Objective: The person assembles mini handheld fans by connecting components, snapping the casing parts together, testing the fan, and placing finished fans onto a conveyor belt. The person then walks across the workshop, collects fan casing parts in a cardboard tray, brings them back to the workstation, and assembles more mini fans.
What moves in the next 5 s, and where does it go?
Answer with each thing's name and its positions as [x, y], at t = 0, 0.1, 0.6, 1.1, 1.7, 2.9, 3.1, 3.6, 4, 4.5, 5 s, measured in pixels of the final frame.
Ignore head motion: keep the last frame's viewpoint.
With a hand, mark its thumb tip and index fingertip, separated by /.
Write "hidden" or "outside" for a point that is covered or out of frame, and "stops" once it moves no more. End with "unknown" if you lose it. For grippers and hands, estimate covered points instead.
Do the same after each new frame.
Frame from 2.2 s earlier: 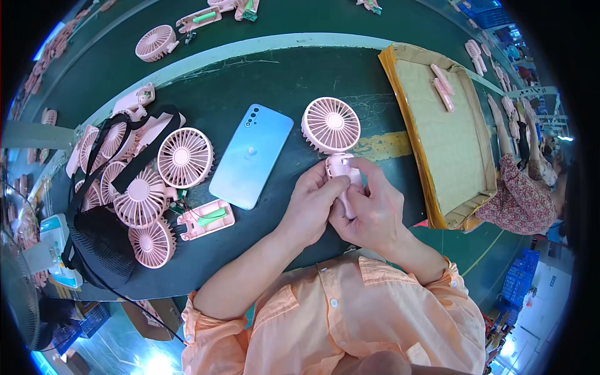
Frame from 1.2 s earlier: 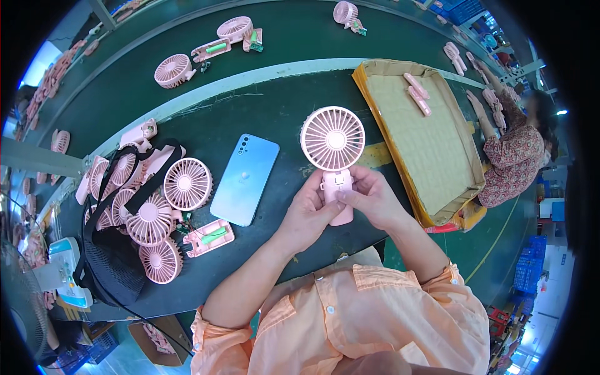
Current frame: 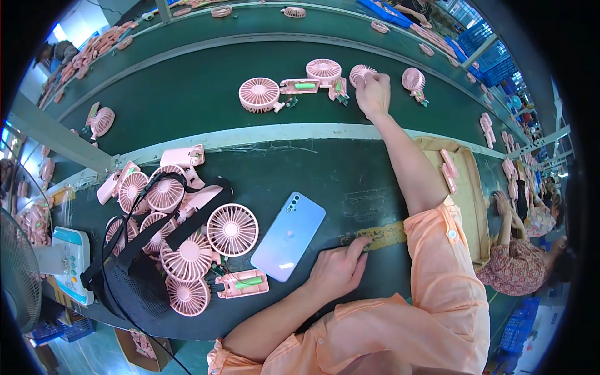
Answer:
pink mini handheld fan: [364, 79] [374, 84] [426, 115] stops
pink mini handheld fan: [328, 76] [328, 76] [353, 74] [451, 214] [435, 228] [398, 249] [398, 249] [384, 239] [393, 238] [371, 241] [370, 249]
left hand: [362, 256]/[367, 239] [363, 256]/[367, 240] [364, 255]/[367, 241] [378, 262]/[354, 213] [388, 273]/[380, 273] [377, 265]/[380, 255] [380, 264]/[382, 263] [367, 254]/[372, 253] [373, 262]/[379, 255] [365, 259]/[370, 250] [364, 271]/[373, 261]
right hand: [358, 79]/[365, 77] [343, 66]/[351, 66] [343, 67]/[355, 66] [410, 173]/[411, 127] [437, 211]/[438, 189] [400, 241]/[408, 209] [396, 239]/[401, 215] [390, 274]/[393, 269] [378, 264]/[379, 265] [378, 266]/[384, 271] [381, 271]/[382, 277]

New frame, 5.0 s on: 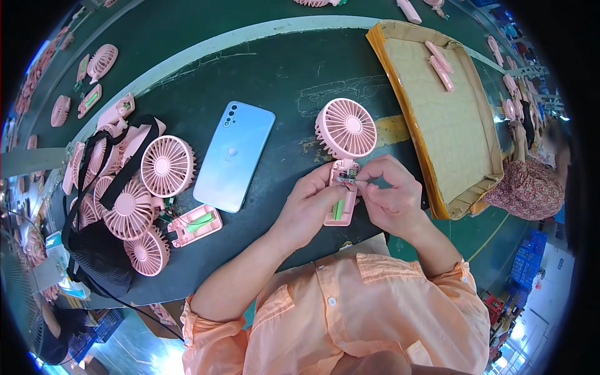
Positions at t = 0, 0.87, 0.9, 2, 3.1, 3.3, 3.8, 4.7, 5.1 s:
pink mini handheld fan: [345, 153] [338, 155] [338, 156] [334, 152] [317, 149] [319, 143] [325, 141] [333, 140] [334, 133]
pink fan handle cover: [441, 73] [441, 73] [441, 73] [441, 73] [441, 73] [443, 74] [375, 170] [340, 173] [336, 164]
left hand: [343, 185]/[355, 170] [338, 185]/[350, 178] [338, 187]/[349, 178] [338, 173]/[347, 171] [333, 166]/[343, 164] [336, 163]/[346, 158] [327, 162]/[339, 160] [339, 173]/[349, 161] [338, 164]/[346, 159]
right hand: [367, 184]/[370, 192] [353, 187]/[361, 193] [352, 187]/[360, 193] [357, 178]/[362, 181] [413, 122]/[411, 119] [451, 83]/[449, 75] [385, 179]/[385, 177] [337, 196]/[345, 190] [328, 193]/[339, 181]

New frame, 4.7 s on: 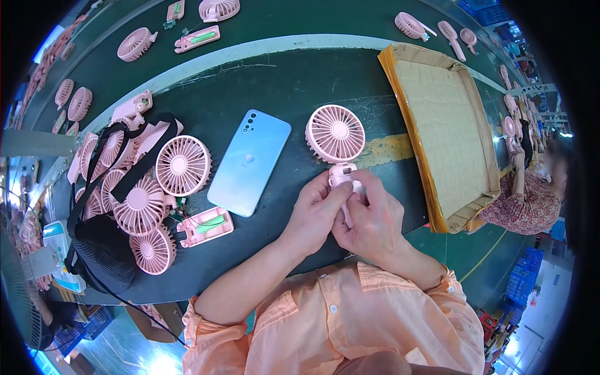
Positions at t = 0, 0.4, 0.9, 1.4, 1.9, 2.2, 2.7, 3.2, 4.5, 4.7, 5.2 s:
pink mini handheld fan: [338, 155] [340, 149] [346, 150] [349, 112] [348, 7] [389, 30] stops
pink fan handle cover: [345, 186] [342, 177] [349, 190] [363, 154] [384, 95] [391, 70] [398, 40] stops
black shoulder bag: [103, 251] [103, 251] [103, 251] [103, 251] [103, 251] [103, 251] [103, 251] [103, 251] [103, 251] [103, 251] [84, 268]
left hand: [348, 184]/[357, 174] [346, 176]/[353, 172] [364, 203]/[361, 160] [357, 188]/[343, 141] [366, 197]/[370, 172] [370, 200]/[373, 183] [370, 201]/[368, 190] [371, 188]/[372, 184] [375, 204]/[377, 194] [394, 226]/[394, 210] [82, 180]/[70, 168]
right hand: [344, 206]/[352, 200] [336, 203]/[347, 192] [361, 187]/[354, 170] [367, 138]/[363, 121] [343, 13]/[351, 8] outside unknown

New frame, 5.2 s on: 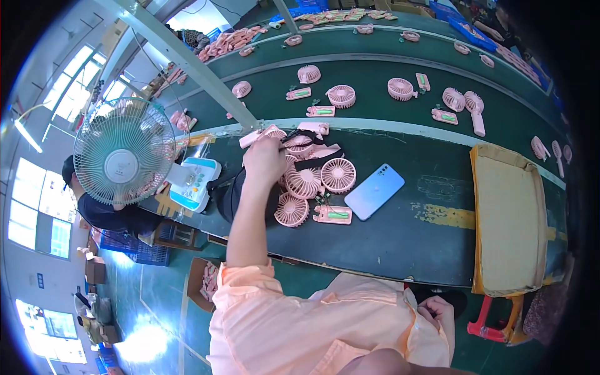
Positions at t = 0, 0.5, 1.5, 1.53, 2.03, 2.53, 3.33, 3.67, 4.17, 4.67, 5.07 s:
black shoulder bag: [234, 197] [248, 187] [225, 226] [235, 233] [323, 282] [317, 201] hidden hidden hidden hidden hidden
left hand: [283, 150]/[278, 142] [215, 120]/[221, 124] [47, 164]/[60, 167] [42, 163]/[60, 175] [315, 270]/[349, 282] [337, 146]/[346, 146] unknown
right hand: [421, 309]/[421, 308] [412, 309]/[414, 307] [427, 300]/[428, 302] [431, 300]/[431, 303] [440, 300]/[440, 303] [431, 311]/[429, 313] outside outside outside unknown

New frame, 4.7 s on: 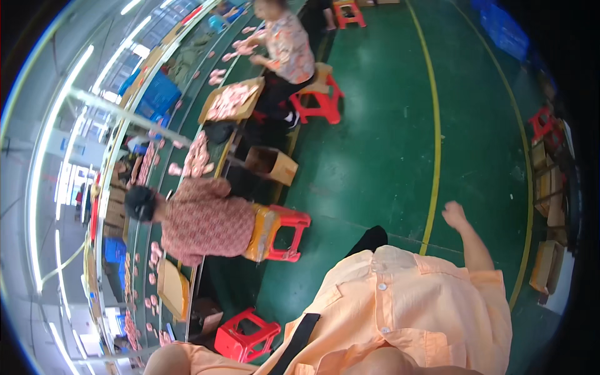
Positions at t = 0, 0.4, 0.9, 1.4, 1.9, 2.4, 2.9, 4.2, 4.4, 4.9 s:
left hand: outside [379, 80]/[380, 97] [450, 101]/[450, 103] [446, 69]/[446, 74] [444, 44]/[445, 48] [453, 34]/[454, 36] [451, 29]/[452, 32] [512, 50]/[513, 52] [522, 58]/[522, 60] unknown
right hand: [446, 215]/[447, 216] [444, 186]/[444, 188] [475, 223]/[475, 225] [481, 84]/[482, 87] [471, 103]/[473, 105] [463, 21]/[465, 23] unknown

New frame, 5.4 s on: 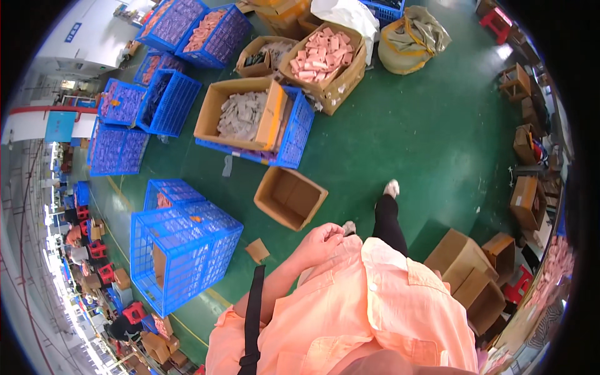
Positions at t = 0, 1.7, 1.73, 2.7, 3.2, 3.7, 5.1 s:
cardboard tray of pink casings: [322, 54] [306, 66] [307, 66] [311, 77] [310, 84] [317, 123] [354, 368]
left hand: [340, 236]/[343, 233] [310, 112]/[306, 123] [310, 113]/[305, 125] [311, 120]/[309, 122] [329, 160]/[326, 160] [370, 202]/[364, 200] [404, 340]/[402, 338]
right hand: [423, 275]/[425, 273] [335, 46]/[335, 43] [337, 46]/[337, 43] [343, 51]/[349, 51] [336, 57]/[341, 58] [314, 82]/[318, 82] [270, 342]/[267, 337]

